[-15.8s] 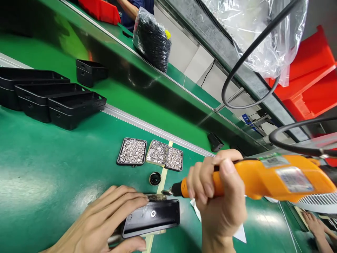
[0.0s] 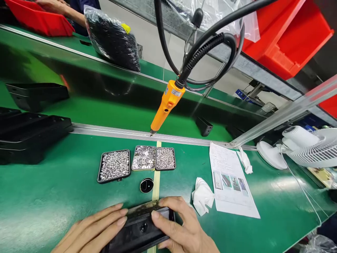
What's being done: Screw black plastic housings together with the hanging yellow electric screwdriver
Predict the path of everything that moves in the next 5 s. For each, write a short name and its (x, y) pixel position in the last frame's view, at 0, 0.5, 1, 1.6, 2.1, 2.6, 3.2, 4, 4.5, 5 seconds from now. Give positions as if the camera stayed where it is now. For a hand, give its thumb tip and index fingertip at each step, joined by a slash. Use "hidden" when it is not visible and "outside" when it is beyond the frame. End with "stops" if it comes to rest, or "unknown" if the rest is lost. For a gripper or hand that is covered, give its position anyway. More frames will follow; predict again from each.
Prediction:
yellow electric screwdriver: (167, 105) (167, 105) (167, 105) (167, 105) (167, 105) (167, 105) (169, 108) (201, 145) (183, 152) (177, 157)
black plastic housing: (140, 229) (141, 229) (148, 222) (148, 222) (145, 230) (145, 230) (141, 227) stops
small silver screw: hidden hidden hidden hidden hidden hidden hidden (126, 193) (125, 200) (122, 198)
right hand: (161, 238)/(155, 214) (162, 234)/(152, 213) (168, 210)/(154, 199) (171, 178)/(160, 182) (174, 177)/(162, 182) (175, 176)/(163, 180) (153, 111)/(169, 100) (180, 125)/(171, 135) (146, 143)/(146, 152) (137, 148)/(139, 158)

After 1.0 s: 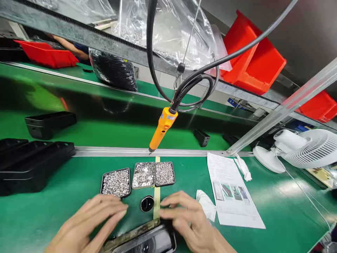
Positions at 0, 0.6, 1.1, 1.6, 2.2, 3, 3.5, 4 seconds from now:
yellow electric screwdriver: (163, 129) (163, 129) (163, 129) (163, 129) (165, 129) (188, 164) (175, 171) (172, 174)
right hand: (169, 227)/(155, 217) (170, 194)/(160, 199) (173, 193)/(162, 199) (174, 191)/(163, 197) (151, 134)/(164, 121) (171, 150)/(166, 156) (146, 166)/(147, 173) (140, 171)/(141, 178)

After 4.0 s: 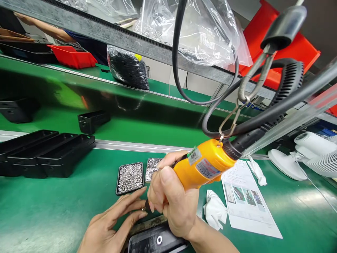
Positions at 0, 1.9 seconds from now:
yellow electric screwdriver: (192, 171) (223, 211)
black plastic housing: (157, 240) (155, 247)
left hand: (142, 209)/(147, 190) outside/(149, 228)
right hand: (162, 164)/(160, 172) (192, 195)/(187, 202)

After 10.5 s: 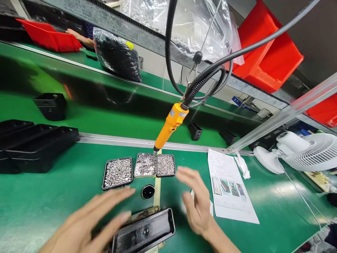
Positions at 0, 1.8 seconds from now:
yellow electric screwdriver: (171, 125) (184, 130)
right hand: (182, 192)/(174, 175) (172, 133)/(173, 138)

